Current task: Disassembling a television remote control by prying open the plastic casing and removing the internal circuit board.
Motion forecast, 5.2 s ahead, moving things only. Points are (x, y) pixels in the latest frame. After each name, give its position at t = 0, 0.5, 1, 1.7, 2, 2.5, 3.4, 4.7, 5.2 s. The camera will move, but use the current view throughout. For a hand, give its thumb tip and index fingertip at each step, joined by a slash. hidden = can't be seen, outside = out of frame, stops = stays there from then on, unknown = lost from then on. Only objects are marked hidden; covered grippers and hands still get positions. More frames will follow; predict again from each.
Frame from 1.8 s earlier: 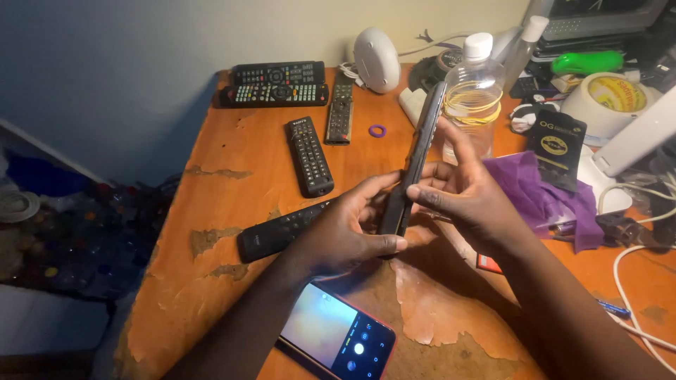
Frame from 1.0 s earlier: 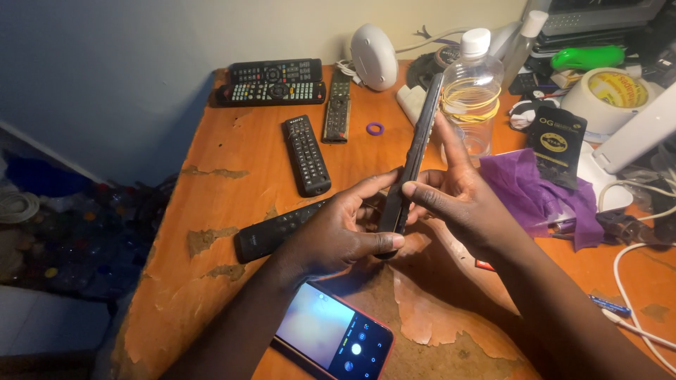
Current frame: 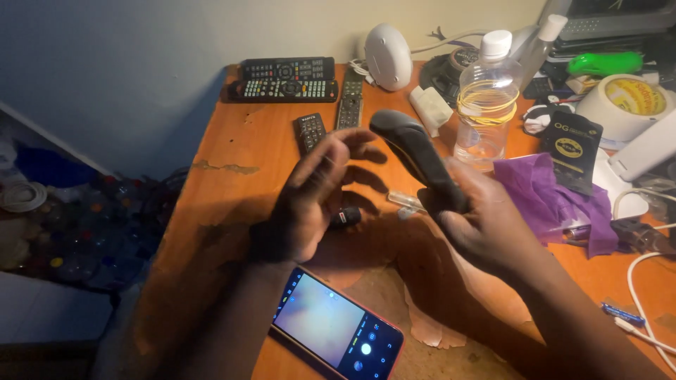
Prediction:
remote back casing with green circuit board: (419, 160) (380, 197) (416, 222) (409, 203) (394, 206) (386, 204) (386, 199) (376, 193) (386, 184)
remote front casing with grey and orange keypad: (423, 164) (372, 200) hidden (371, 273) (316, 273) (303, 264) (325, 237) (368, 203) (389, 192)
left hand: (339, 147)/(374, 140) (376, 164)/(369, 145) (443, 219)/(437, 145) (428, 176)/(430, 129) (405, 178)/(407, 131) (394, 179)/(398, 139) (389, 174)/(391, 145) (365, 157)/(365, 123) (397, 170)/(391, 141)
right hand: (430, 200)/(435, 202) (398, 228)/(392, 166) (447, 203)/(414, 171) (440, 177)/(406, 140) (404, 198)/(388, 138) (396, 202)/(397, 125) (403, 223)/(394, 141) (403, 268)/(404, 179) (408, 267)/(398, 184)

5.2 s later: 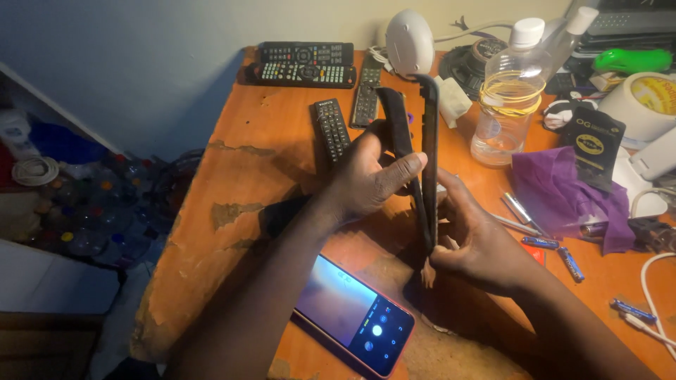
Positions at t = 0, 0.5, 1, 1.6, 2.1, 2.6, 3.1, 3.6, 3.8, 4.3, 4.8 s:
remote back casing with green circuit board: (408, 169) (391, 156) (381, 170) (393, 175) (397, 172) (381, 151) (407, 161) (417, 208) (422, 204) (425, 171) (435, 180)
remote front casing with grey and orange keypad: (430, 167) (470, 156) (461, 151) (445, 159) (439, 172) (443, 198) stops
small dark screwdriver bit: hidden hidden hidden hidden hidden hidden hidden hidden hidden (592, 237) (547, 223)
left hand: (422, 155)/(414, 126) (384, 130)/(393, 120) (395, 133)/(402, 135) (396, 134)/(404, 144) (397, 136)/(409, 125) (377, 126)/(345, 97) (359, 104)/(317, 79) (399, 246)/(407, 212) (410, 242)/(422, 216) (429, 209)/(441, 177) (433, 216)/(450, 185)
right hand: (424, 253)/(419, 171) (445, 216)/(434, 165) (460, 209)/(437, 185) (466, 217)/(435, 187) (471, 203)/(463, 174) (436, 229)/(434, 185) (466, 206)/(458, 165) (484, 194)/(474, 163) (567, 168)/(548, 161) (611, 251)/(598, 244) (629, 239)/(634, 237)

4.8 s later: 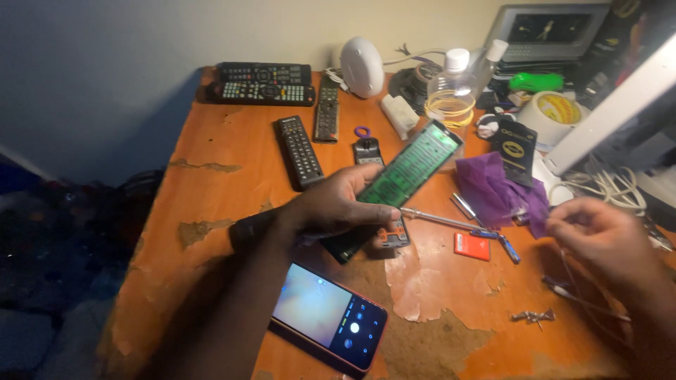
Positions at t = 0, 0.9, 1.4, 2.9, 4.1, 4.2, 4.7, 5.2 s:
remote back casing with green circuit board: (396, 185) (384, 198) (390, 201) (391, 198) (394, 201) stops
small dark screwdriver bit: (488, 218) (421, 200) (423, 206) (422, 210) (409, 211) stops
left hand: (398, 215)/(408, 188) (387, 242)/(392, 179) (400, 236)/(399, 193) (395, 234)/(401, 178) (395, 240)/(402, 187) (397, 241)/(401, 183) (397, 242)/(407, 186) (396, 245)/(402, 189)
right hand: (550, 225)/(553, 223) (432, 208)/(428, 203) (427, 216)/(426, 209) (423, 219)/(412, 212) (415, 219)/(420, 225) (415, 220)/(418, 222) (412, 226)/(422, 227) (413, 224)/(422, 222)

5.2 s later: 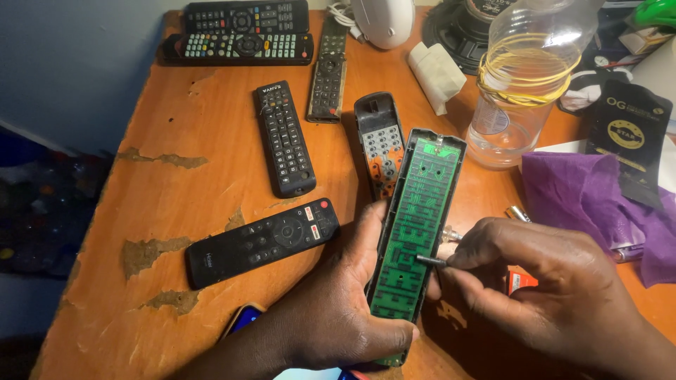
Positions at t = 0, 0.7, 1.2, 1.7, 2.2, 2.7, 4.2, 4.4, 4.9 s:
remote back casing with green circuit board: (416, 245) (417, 246) (417, 246) (417, 246) (417, 245) (417, 245) (417, 244) (408, 249) (395, 249)
small dark screwdriver bit: (433, 261) (431, 264) (434, 263) (434, 266) (435, 267) (434, 264) (432, 268) (437, 261) (428, 276)
left hand: (409, 325)/(428, 216) (410, 325)/(426, 209) (405, 326)/(432, 220) (404, 326)/(436, 218) (405, 328)/(436, 227) (405, 329)/(436, 225) (409, 324)/(433, 219) (427, 295)/(429, 218) (374, 221)/(435, 212)
right hand: (441, 285)/(458, 281) (440, 287)/(458, 289) (448, 280)/(462, 287) (446, 282)/(460, 289) (445, 282)/(458, 289) (444, 280)/(456, 283) (444, 286)/(455, 290) (456, 280)/(470, 285) (448, 295)/(470, 298)

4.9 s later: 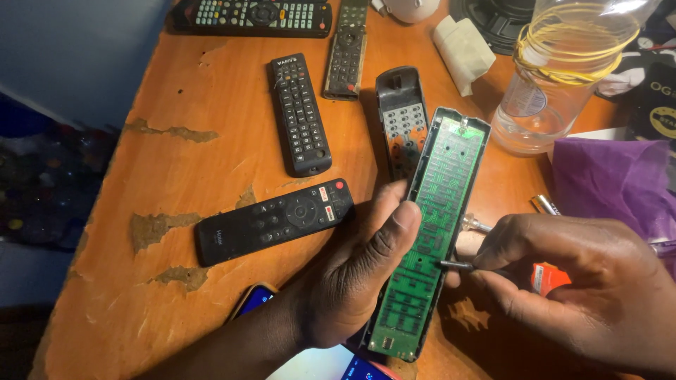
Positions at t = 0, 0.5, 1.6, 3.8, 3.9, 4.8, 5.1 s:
remote back casing with green circuit board: (428, 234) (424, 235) (421, 234) (387, 228) (386, 217) (416, 175) (424, 170)
purple cloth: (615, 188) (615, 188) (615, 188) (648, 208) (451, 213) (411, 221) (420, 239)
small dark screwdriver bit: (457, 265) (450, 268) (463, 259) outside stops
left hand: (412, 202)/(469, 197) (402, 201)/(455, 214) (393, 192)/(448, 221) (330, 155)/(442, 238) (329, 162)/(434, 183) (379, 178)/(433, 168) (384, 186)/(435, 186)
right hand: (475, 286)/(497, 291) (469, 290)/(479, 289) (488, 280)/(488, 275) outside (508, 158)/(501, 147) (408, 257)/(394, 246) (419, 266)/(414, 244)

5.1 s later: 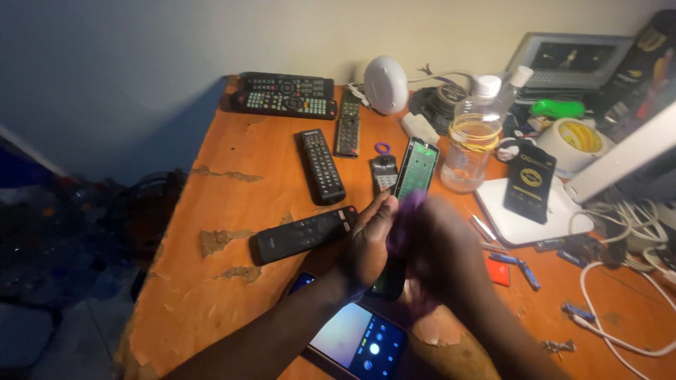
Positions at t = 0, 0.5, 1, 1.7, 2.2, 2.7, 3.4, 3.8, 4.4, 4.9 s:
remote back casing with green circuit board: (409, 190) (405, 209) (397, 207) (368, 191) (362, 217) (381, 222) (382, 222) (372, 222) (379, 208) hidden
remote front casing with grey and orange keypad: (384, 177) (384, 177) (384, 177) (384, 177) (399, 212) (429, 220) (481, 250) (480, 258) (440, 255) (372, 224)
purple cloth: (409, 227) (386, 262) (473, 299) (507, 294) (477, 324) (511, 325) (536, 345) (534, 353) (490, 360) (489, 318)
left hand: (391, 197)/(414, 200) (389, 192)/(411, 205) (378, 183)/(415, 209) (375, 179)/(384, 171) (387, 220)/(351, 168) (381, 231)/(380, 182) (388, 228)/(385, 199) (377, 227)/(376, 206) (406, 205)/(431, 206) (339, 170)/(395, 168)
right hand: (408, 245)/(406, 228) (386, 277)/(370, 261) (488, 313)/(488, 305) (516, 279)/(505, 265) (400, 250)/(433, 260) (456, 254)/(474, 278) (508, 314)/(507, 333) (504, 321)/(507, 344) (462, 319)/(464, 338) (469, 321)/(468, 316)

